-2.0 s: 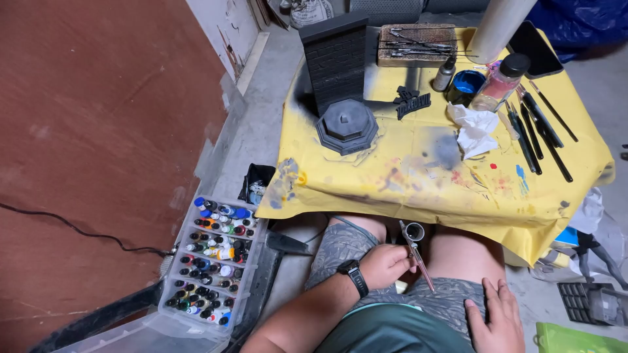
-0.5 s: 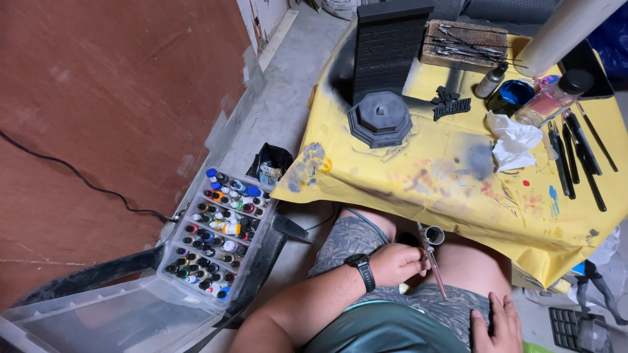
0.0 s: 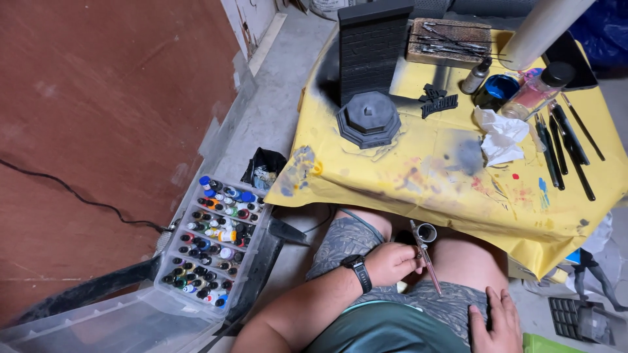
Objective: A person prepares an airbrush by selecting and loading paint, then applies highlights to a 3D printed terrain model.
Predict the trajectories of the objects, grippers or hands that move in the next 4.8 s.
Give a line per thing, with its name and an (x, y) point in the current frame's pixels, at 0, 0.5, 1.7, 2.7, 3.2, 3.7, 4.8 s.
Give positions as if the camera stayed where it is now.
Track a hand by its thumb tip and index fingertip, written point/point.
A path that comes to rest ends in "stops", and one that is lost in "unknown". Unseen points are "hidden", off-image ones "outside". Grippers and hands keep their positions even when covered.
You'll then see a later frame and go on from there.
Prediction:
silver airbrush: (424, 251) (423, 262) (476, 250) (430, 276) (432, 274) (432, 274) (438, 274)
left hand: (421, 260)/(419, 270) (420, 272)/(421, 279) (398, 258)/(403, 258) (265, 234)/(270, 228) (143, 216)/(143, 215) (197, 250)/(191, 246) (215, 260)/(204, 267)
right hand: (473, 307)/(490, 286) (426, 288)/(447, 259) (456, 252)/(459, 239) (420, 284)/(416, 274) (420, 280)/(417, 276) (421, 282)/(418, 276) (429, 281)/(424, 276)

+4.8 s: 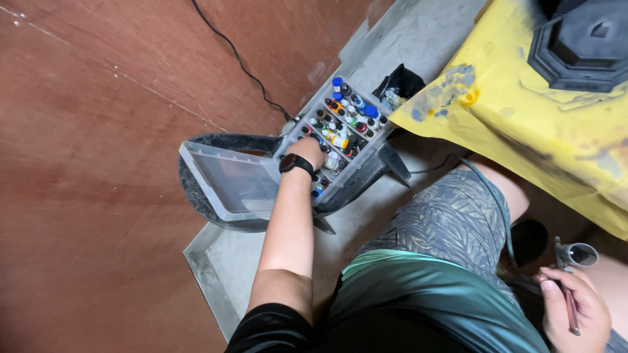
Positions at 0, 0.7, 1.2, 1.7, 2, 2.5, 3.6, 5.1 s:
silver airbrush: (567, 278) (567, 275) (567, 269) (562, 266) (562, 265) (558, 266) (573, 265) (565, 264)
small orange-brown paint bottle: hidden (334, 126) (439, 165) (439, 220) (431, 232) (458, 224) (472, 236) (474, 212)
black paint bottle cap: hidden (328, 119) (437, 139) (423, 210) (412, 219) (460, 222) (477, 236) (466, 205)
left hand: (325, 156)/(315, 158) (339, 125)/(342, 123) (441, 144)/(450, 138) (441, 229)/(464, 225) (423, 254)/(445, 233) (466, 253)/(472, 237) (469, 251)/(493, 235) (478, 231)/(492, 215)
right hand: (547, 278)/(544, 270) (548, 278)/(544, 268) (547, 273)/(542, 264) (543, 271)/(537, 262) (543, 270)/(538, 260) (542, 271)/(536, 262) (556, 267)/(551, 258) (549, 268)/(542, 260)

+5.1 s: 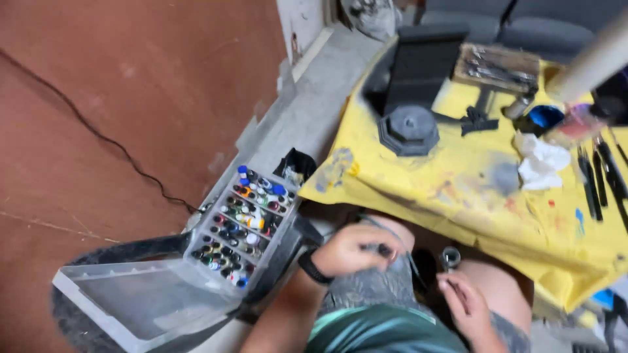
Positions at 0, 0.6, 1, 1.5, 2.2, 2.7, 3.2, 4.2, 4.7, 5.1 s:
silver airbrush: (451, 278) (453, 274) (449, 274) (450, 275) (481, 246) (477, 254) (475, 256) (457, 246) (454, 248) (449, 250)
small orange-brown paint bottle: (387, 254) (412, 245) (418, 266) (427, 275) (430, 248) (412, 288) (427, 279) (423, 252) (419, 253) (414, 261)
black paint bottle cap: (380, 250) (404, 236) (401, 243) (413, 257) (440, 246) (388, 280) (411, 271) (438, 255) (438, 256) (433, 258)
left hand: (394, 268)/(399, 253) (417, 253)/(421, 245) (406, 271)/(426, 259) (419, 285)/(435, 275) (441, 263)/(446, 233) (408, 297)/(413, 284) (423, 291)/(440, 280) (431, 263)/(432, 241) (430, 267)/(429, 243) (422, 260)/(424, 259)
right hand: (443, 286)/(437, 281) (444, 281)/(439, 276) (440, 282)/(435, 277) (443, 285)/(438, 278) (456, 251)/(459, 241) (467, 267)/(455, 252) (451, 262)/(453, 247) (438, 251)/(442, 253) (437, 258)/(437, 256) (435, 267)/(430, 248)

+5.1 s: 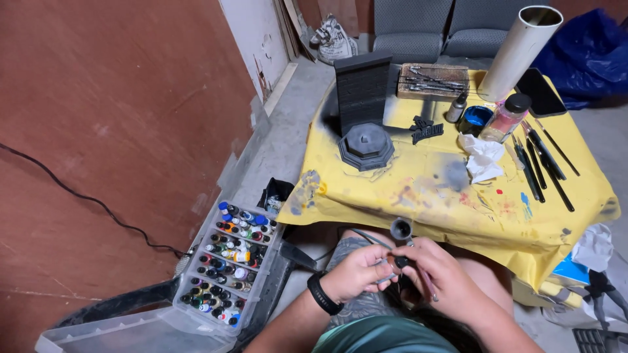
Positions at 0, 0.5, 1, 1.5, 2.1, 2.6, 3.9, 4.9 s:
silver airbrush: (412, 251) (419, 245) (419, 244) (429, 246) (426, 266) stops
small orange-brown paint bottle: (387, 269) (387, 260) (386, 259) (388, 263) (400, 227) (414, 232) (417, 234) hidden
black paint bottle cap: (401, 262) (409, 256) (407, 256) (417, 256) (414, 269) stops
left hand: (393, 266)/(396, 265) (399, 268)/(399, 254) (398, 267)/(397, 252) (396, 265)/(399, 260) (398, 232)/(406, 216) (407, 234)/(419, 221) (418, 230)/(422, 226) (414, 230)/(418, 225)
right hand: (404, 271)/(395, 253) (406, 259)/(405, 257) (406, 266)/(406, 249) (416, 263)/(410, 249) (414, 275)/(409, 263) stops

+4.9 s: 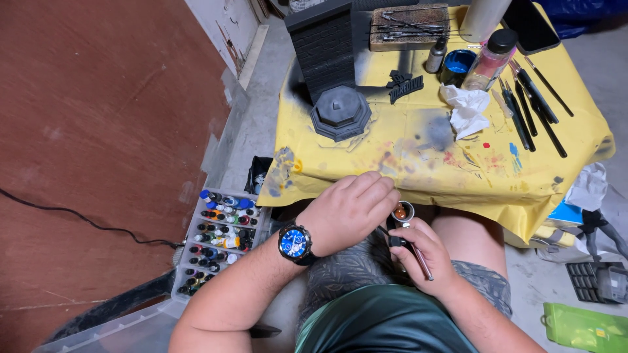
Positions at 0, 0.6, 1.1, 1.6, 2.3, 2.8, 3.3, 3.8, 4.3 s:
silver airbrush: (408, 235) (406, 236) (406, 231) (425, 211) (410, 221) (411, 215) (407, 216) (414, 220) (409, 222)
small orange-brown paint bottle: hidden hidden (383, 200) (371, 212) (374, 244) (379, 241) (375, 238) (376, 241) (368, 244)
black paint bottle cap: (395, 240) (394, 241) (396, 239) (410, 219) (400, 234) (399, 229) (396, 228) (400, 228) (393, 230)
left hand: (389, 203)/(393, 197) (386, 202)/(390, 197) (376, 207)/(385, 186) (374, 218)/(378, 201) (373, 224)/(394, 248) (378, 237)/(389, 230) (381, 235)/(387, 221) (382, 241)/(385, 229) (376, 251)/(376, 223)
right hand: (395, 247)/(391, 234) (394, 247)/(389, 234) (395, 245)/(389, 233) (407, 226)/(406, 209) (400, 232)/(391, 227) (400, 238)/(394, 218) (398, 232)/(390, 219) (403, 236)/(396, 219) (396, 237)/(393, 222)

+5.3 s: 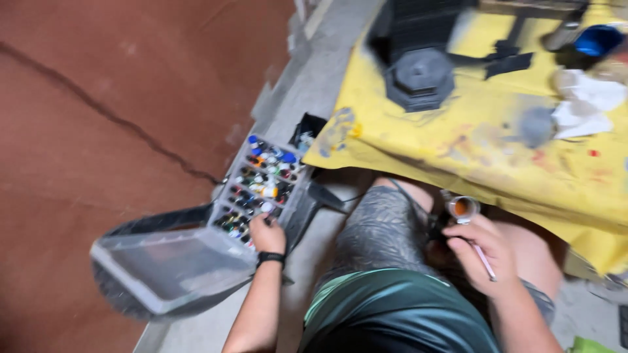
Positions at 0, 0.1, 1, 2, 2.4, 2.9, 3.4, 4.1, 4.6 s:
silver airbrush: (467, 233) (468, 229) (461, 230) (462, 226) (461, 235) (465, 234) (489, 226) outside (544, 133)
left hand: (270, 219)/(266, 215) (271, 220)/(265, 215) (387, 234)/(387, 234) (384, 232)/(386, 232) (382, 234)/(384, 233) (381, 234)/(383, 233) (381, 234)/(383, 233) (373, 103)/(375, 92) (392, 56)/(380, 36)
right hand: (452, 240)/(446, 235) (450, 238)/(447, 228) (448, 240)/(446, 236) (445, 238)/(445, 232) (445, 250)/(441, 240) (448, 250)/(445, 238) (474, 226)/(467, 215) (618, 136)/outside (538, 127)/(553, 114)

